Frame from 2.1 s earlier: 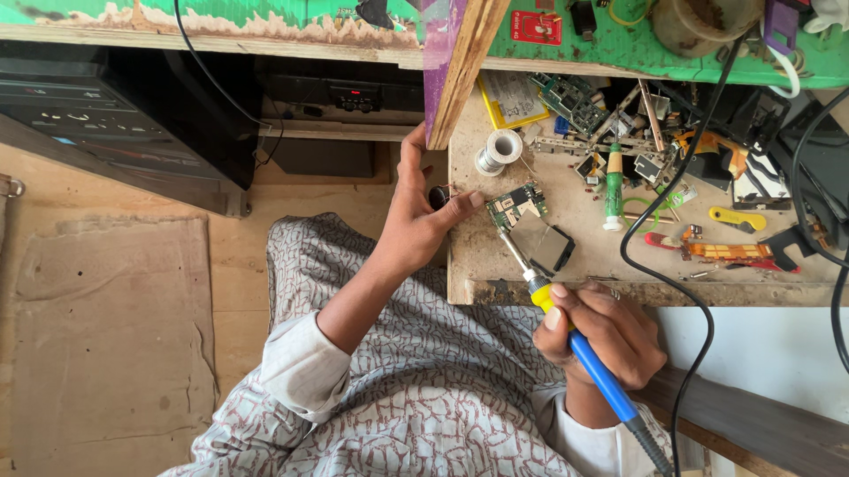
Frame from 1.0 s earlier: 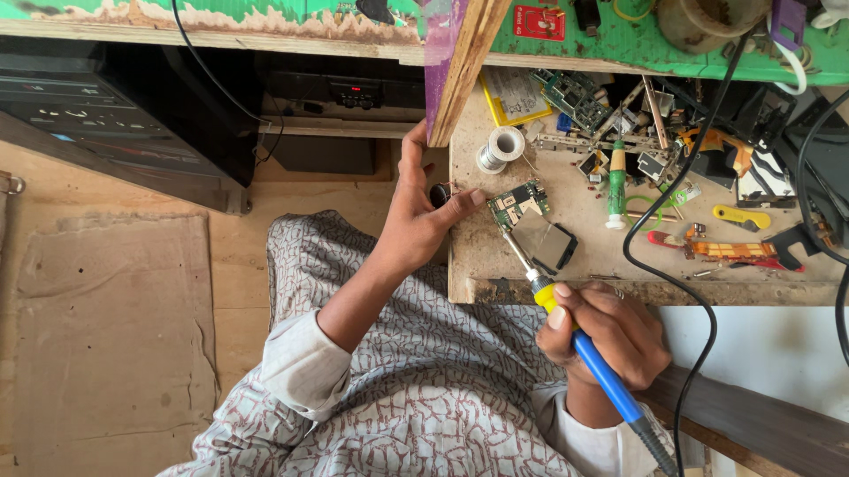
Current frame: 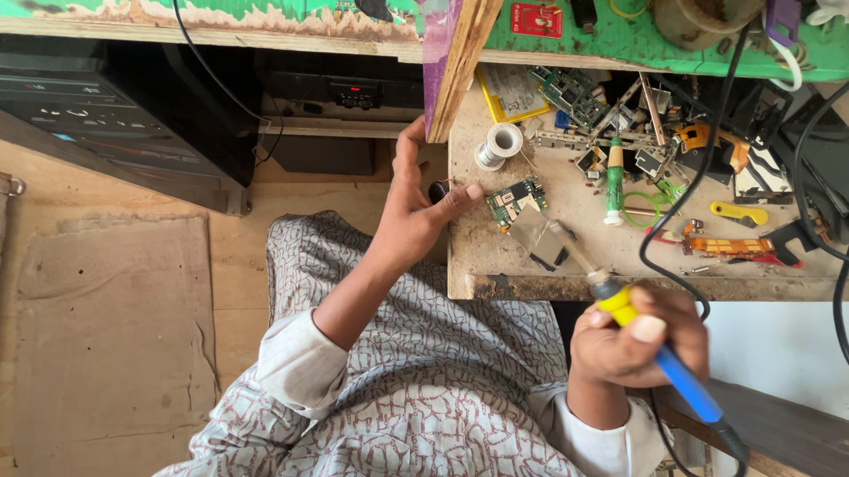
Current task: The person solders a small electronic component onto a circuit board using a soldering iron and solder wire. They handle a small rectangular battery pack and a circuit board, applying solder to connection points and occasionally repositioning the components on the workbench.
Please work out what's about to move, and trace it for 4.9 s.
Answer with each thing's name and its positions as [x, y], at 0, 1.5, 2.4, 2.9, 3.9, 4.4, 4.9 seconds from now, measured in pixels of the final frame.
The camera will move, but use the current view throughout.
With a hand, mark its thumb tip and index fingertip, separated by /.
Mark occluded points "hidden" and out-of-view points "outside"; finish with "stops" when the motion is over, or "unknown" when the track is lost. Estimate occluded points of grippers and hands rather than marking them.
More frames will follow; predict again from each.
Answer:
blue and yellow soldering iron: [641, 331] [693, 286] hidden hidden outside hidden hidden
left hand: [483, 191]/[438, 118] [473, 266]/[472, 250] [467, 317]/[471, 311] [473, 273]/[478, 235] [505, 309]/[488, 205] [287, 463]/[281, 390] outside
right hand: [655, 323]/[655, 293] [682, 275]/[726, 268] outside [515, 217]/[549, 172] [545, 201]/[580, 152] [445, 190]/[481, 137] outside

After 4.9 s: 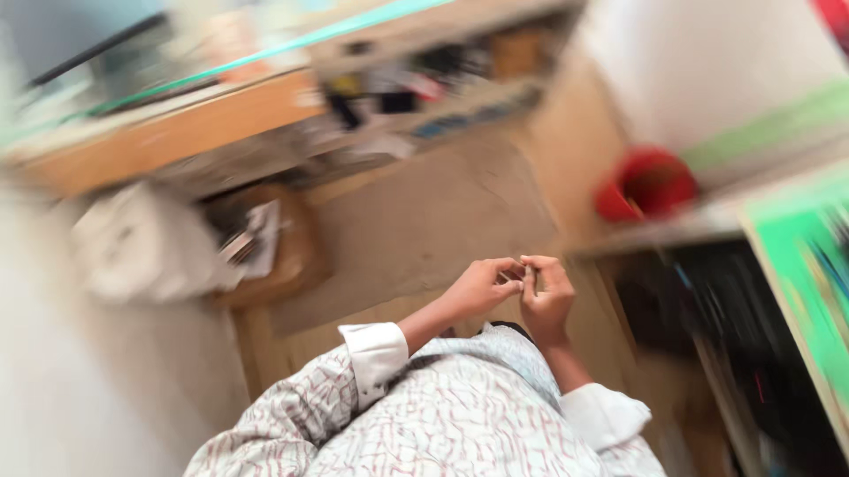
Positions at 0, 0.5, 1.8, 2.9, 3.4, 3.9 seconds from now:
small white-backed LCD screen with orange ribbon: hidden hidden [289, 135] [433, 309] outside outside
left hand: [520, 283]/[525, 271] [306, 220]/[308, 213] [291, 134]/[275, 132] [428, 305]/[428, 302] outside/[579, 469] outside
right hand: [529, 266]/[528, 260] [277, 199]/[274, 194] [310, 204]/[309, 191] [445, 298]/[438, 296] outside/[604, 459] outside

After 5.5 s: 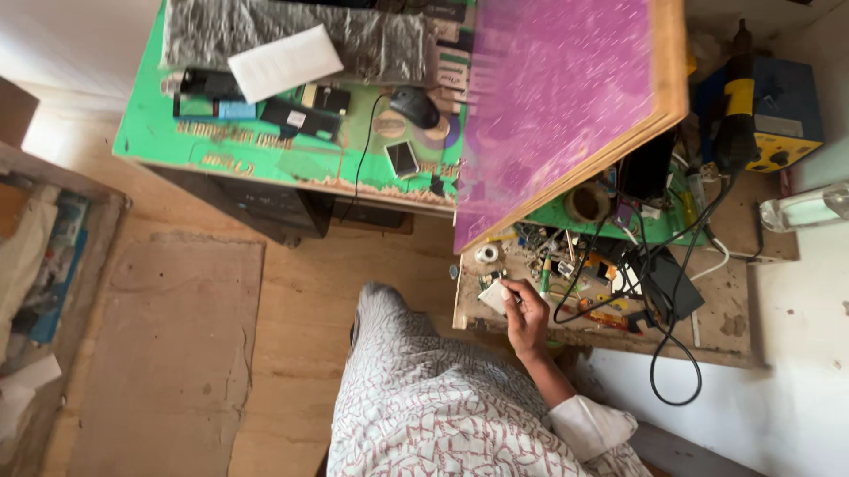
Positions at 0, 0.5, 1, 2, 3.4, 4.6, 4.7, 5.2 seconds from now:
blue and yellow soldering iron: hidden [584, 157] [584, 157] [584, 157] [567, 284] hidden hidden [578, 346]
small white-backed LCD screen with orange ribbon: [496, 297] [495, 294] [499, 305] [466, 299] [439, 307] [446, 333] [450, 331] [466, 311]
right hand: [504, 292]/[499, 283] [503, 290]/[498, 281] [508, 304]/[504, 287] [510, 307]/[508, 280] [561, 293]/[570, 284] [695, 418]/[697, 414] [680, 423]/[677, 418] [587, 344]/[574, 340]

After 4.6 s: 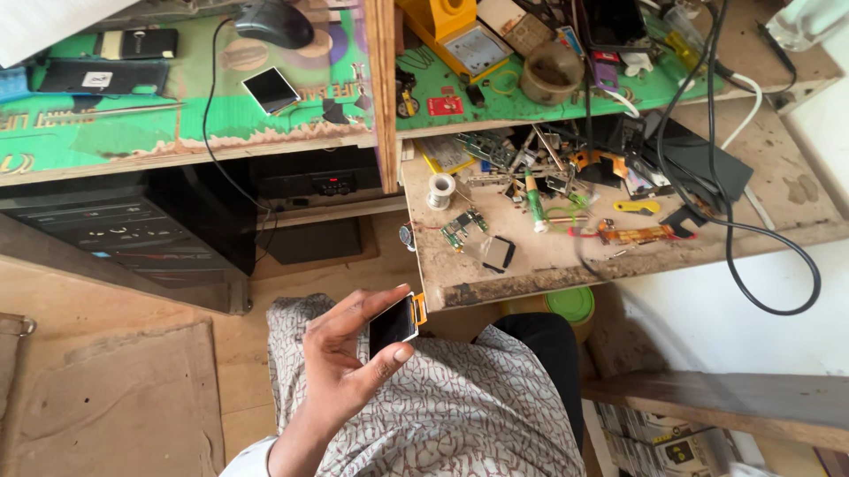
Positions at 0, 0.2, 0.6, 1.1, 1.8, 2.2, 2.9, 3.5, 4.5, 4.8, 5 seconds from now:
blue and yellow soldering iron: hidden hidden [628, 287] [588, 268] [529, 260] [533, 263] [535, 266] [533, 264] [543, 265] stops
small white-backed LCD screen with orange ribbon: [394, 325] [400, 319] [424, 281] [421, 259] [417, 253] [419, 253] [417, 255] [418, 254] [400, 272] [413, 259] [414, 256]
left hand: [415, 351]/[403, 290] [424, 343]/[407, 286] [443, 298]/[429, 245] [441, 269]/[425, 228] [435, 264]/[421, 223] [438, 266]/[423, 225] [439, 265]/[423, 224] [438, 264]/[422, 223] [403, 254]/[409, 261] [428, 255]/[426, 227] [435, 276]/[425, 220]
right hand: outside outside [645, 281]/[621, 282] [592, 267]/[596, 254] [519, 263]/[535, 251] [523, 265]/[540, 253] [524, 266]/[540, 256] [525, 264]/[540, 253] [537, 266]/[551, 253] stops

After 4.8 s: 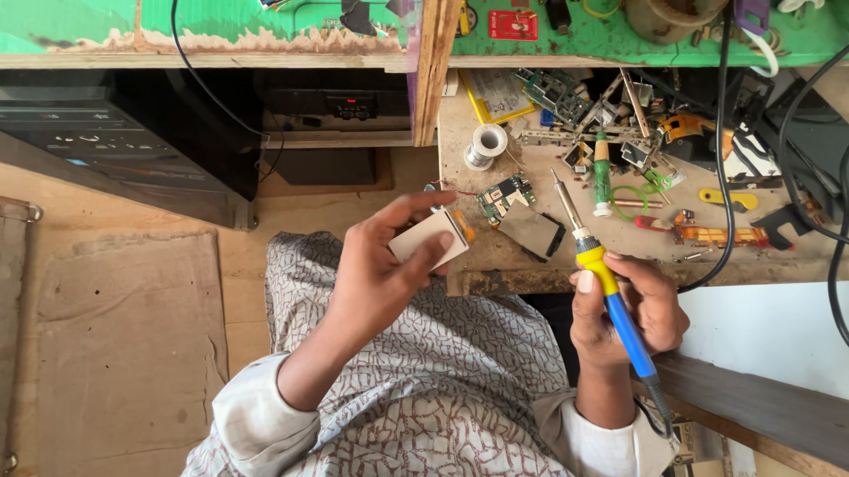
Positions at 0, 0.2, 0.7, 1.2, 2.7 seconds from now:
left hand: [449, 240]/[451, 199] [454, 270]/[451, 191] [447, 257]/[447, 186] [458, 261]/[438, 203] [461, 256]/[441, 202]
right hand: [589, 272]/[614, 255] [590, 272]/[616, 255] [585, 264]/[608, 248] [574, 263]/[599, 251] [574, 267]/[598, 252]

